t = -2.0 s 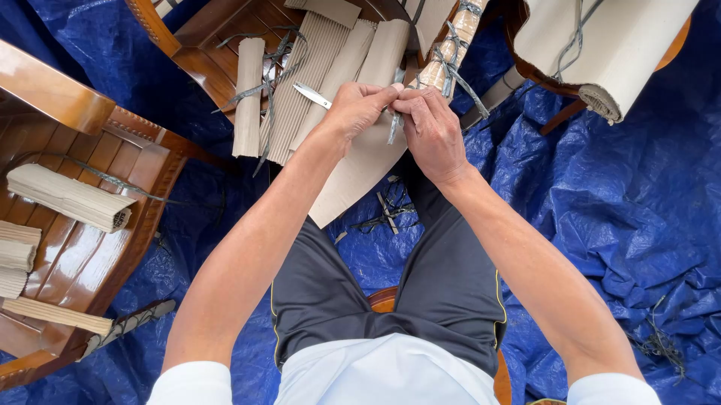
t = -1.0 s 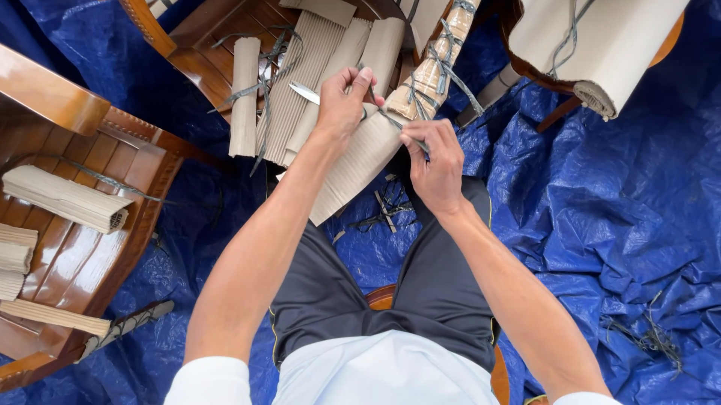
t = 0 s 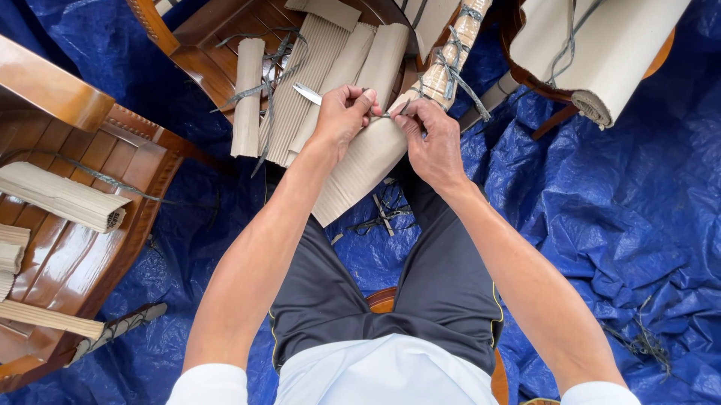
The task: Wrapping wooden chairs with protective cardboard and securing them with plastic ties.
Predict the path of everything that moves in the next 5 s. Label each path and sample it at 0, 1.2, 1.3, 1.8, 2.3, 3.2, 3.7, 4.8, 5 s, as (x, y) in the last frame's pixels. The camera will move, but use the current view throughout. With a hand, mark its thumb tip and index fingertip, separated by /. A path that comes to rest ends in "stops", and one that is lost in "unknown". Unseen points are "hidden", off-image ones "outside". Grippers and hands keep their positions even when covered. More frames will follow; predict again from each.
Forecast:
short gray plastic tie: (386, 115) (391, 115) (390, 116) (393, 118) (391, 125) (400, 120) (401, 123) stops
left hand: (373, 90)/(375, 98) (390, 125)/(382, 114) (388, 122)/(380, 118) (387, 113)/(400, 92) (393, 118)/(397, 97) (396, 118)/(390, 92) (398, 112)/(405, 110) (396, 115)/(394, 111) (398, 113)/(393, 109)
right hand: (399, 118)/(404, 120) (394, 109)/(396, 115) (395, 108)/(399, 113) (394, 115)/(395, 119) (394, 120)/(394, 121) (399, 118)/(409, 106) (402, 119)/(411, 111) (403, 122)/(410, 118) (408, 131)/(416, 130)

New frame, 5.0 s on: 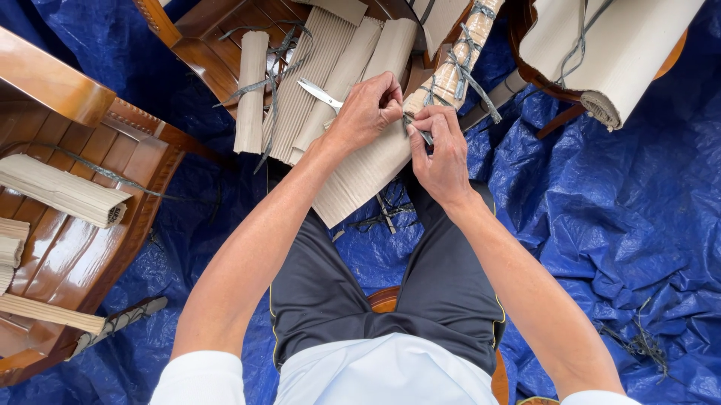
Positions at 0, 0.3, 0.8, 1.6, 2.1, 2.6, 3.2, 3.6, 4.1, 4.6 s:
short gray plastic tie: (409, 119) (405, 119) (393, 130) stops
long gray plastic tie: hidden hidden (246, 88) (246, 88) (246, 88) (246, 88) (248, 31) (222, 44) (294, 236) (377, 154)
left hand: (400, 109)/(395, 105) (393, 104)/(394, 95) (424, 257)/(437, 221) (384, 351)/(410, 328) (283, 184)/(292, 163) (299, 116)/(288, 102) (234, 67)/(225, 50) (190, 80)/(206, 71) (276, 251)/(279, 227) (291, 206)/(287, 190)
right hand: (410, 128)/(419, 127) (412, 144)/(425, 126) (390, 225)/(389, 218) (389, 225)/(390, 220) (443, 211)/(443, 203) (484, 217)/(489, 208) (479, 215)/(485, 206) (456, 212)/(459, 202) (317, 254)/(310, 243) (455, 199)/(434, 218)

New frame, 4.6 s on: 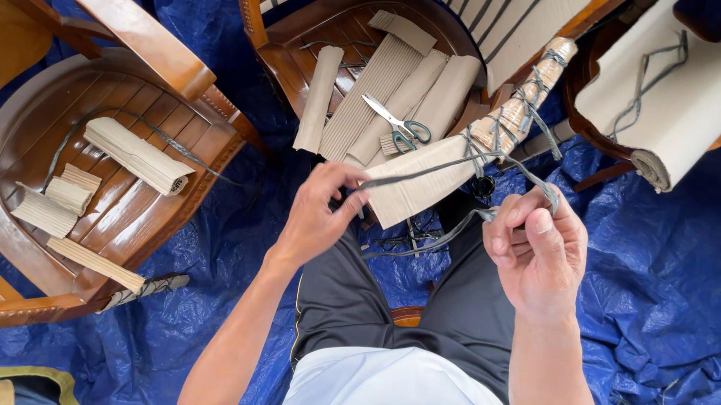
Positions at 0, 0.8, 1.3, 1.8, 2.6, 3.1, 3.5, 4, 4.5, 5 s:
long gray plastic tie: (496, 160) (457, 59) (378, 63) (400, 57) stops
bunch of gray plastic ties: (356, 61) (356, 61) (356, 61) (356, 61) (356, 61) (356, 61) (356, 61) (356, 61) (356, 61) (367, 88)
narrow rolled cardboard piece: (318, 99) (340, 104) (383, 112) (409, 140) (415, 115) stops
wide corrugated cardboard sheet: (367, 93) (367, 93) (388, 78) (402, 88) (414, 97) (422, 121) (429, 119) (433, 116) (411, 116) (395, 129)
left hand: (367, 196)/(365, 182) (327, 152)/(319, 146) (357, 176)/(363, 162) (389, 198)/(398, 158) (383, 161)/(387, 149) (402, 183)/(387, 156) (412, 182)/(388, 152) (413, 187)/(390, 154) (400, 124)/(387, 78) (338, 100)/(341, 93)
right hand: (546, 214)/(515, 230) outside (429, 57)/(440, 37) (411, 127)/(424, 110) (540, 204)/(540, 207) (454, 209)/(450, 201) (427, 207)/(426, 201) (424, 207)/(440, 202) (416, 201)/(451, 200) (407, 209)/(448, 212)

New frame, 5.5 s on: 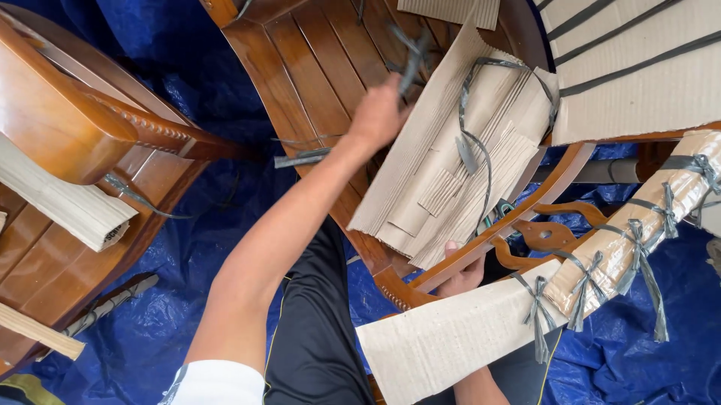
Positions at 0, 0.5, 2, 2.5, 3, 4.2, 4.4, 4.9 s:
gray plastic tie strip: hidden hidden hidden hidden hidden (414, 65) (447, 9) (458, 326)
bunch of gray plastic ties: (408, 65) (430, 100) (322, 12) (341, 36) (381, 83) (416, 119) stops
wide corrugated cardboard sheet: (422, 141) (458, 136) (406, 96) stops
left hand: (412, 108)/(402, 88) (415, 147)/(417, 140) outside unknown
right hand: (452, 245)/(467, 235) (452, 244)/(468, 237) (449, 227)/(473, 220) (445, 252)/(448, 234) (487, 285)/(499, 272) (479, 301)/(479, 288) (488, 304)/(482, 292) (503, 379)/(481, 347)

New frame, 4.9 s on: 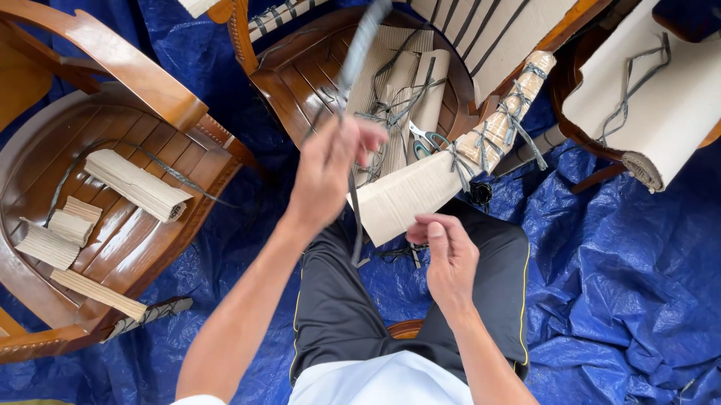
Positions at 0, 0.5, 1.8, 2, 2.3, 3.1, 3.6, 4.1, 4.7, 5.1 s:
gray plastic tie strip: (347, 96) (431, 247) (397, 288) (396, 290) (390, 271) (432, 253) (623, 204) (603, 178) (458, 237) (422, 255)
left hand: (347, 131)/(372, 147) (382, 321)/(377, 295) (388, 293)/(392, 277) (393, 296)/(395, 282) (382, 272)/(383, 263) (424, 258)/(424, 247) (399, 234)/(397, 226) (411, 227)/(411, 219) (457, 240)/(455, 223) (411, 248)/(418, 240)
right hand: (434, 225)/(420, 216) (443, 263)/(426, 278) (404, 294)/(403, 286) (402, 300)/(401, 291) (398, 303)/(401, 292) (451, 271)/(438, 277) (616, 202)/(606, 198) (604, 187)/(576, 179) (465, 257)/(437, 258) (432, 276)/(419, 270)

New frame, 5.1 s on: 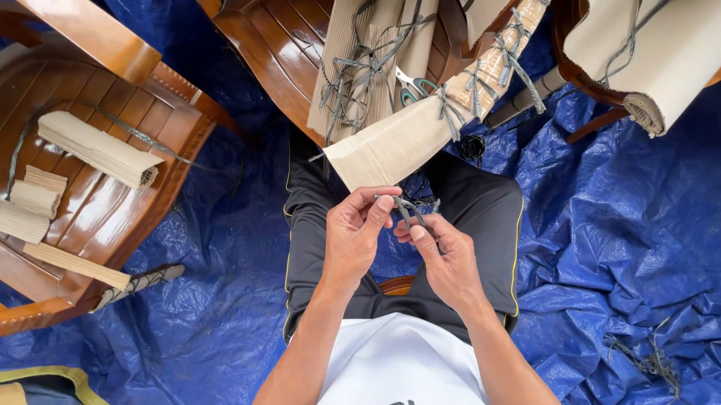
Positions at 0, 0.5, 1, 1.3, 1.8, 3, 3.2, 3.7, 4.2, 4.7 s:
scissors with teal handles: (410, 84) (410, 84) (410, 84) (410, 84) (414, 101) (452, 48) (436, 194) (454, 231) (446, 232) (389, 68)
gray plastic tie strip: (403, 207) (380, 212) (216, 220) (223, 195) (237, 150) (264, 90) (357, 122) (435, 202) (428, 206) (314, 193)
left hand: (390, 198)/(398, 191) (365, 203)/(372, 192) (229, 208)/(256, 213) (229, 186)/(247, 190) (192, 134)/(208, 137) (264, 106)/(288, 128) (348, 139)/(338, 170) (424, 204)/(392, 222) (420, 206)/(388, 223) (320, 177)/(327, 201)
right hand: (414, 228)/(402, 224) (391, 237)/(382, 233) (294, 251)/(293, 232) (349, 191)/(347, 191) (418, 115)/(438, 108) (451, 89)/(434, 65) (459, 237)/(427, 198) (480, 279)/(436, 233) (443, 266)/(436, 241) (393, 102)/(404, 72)

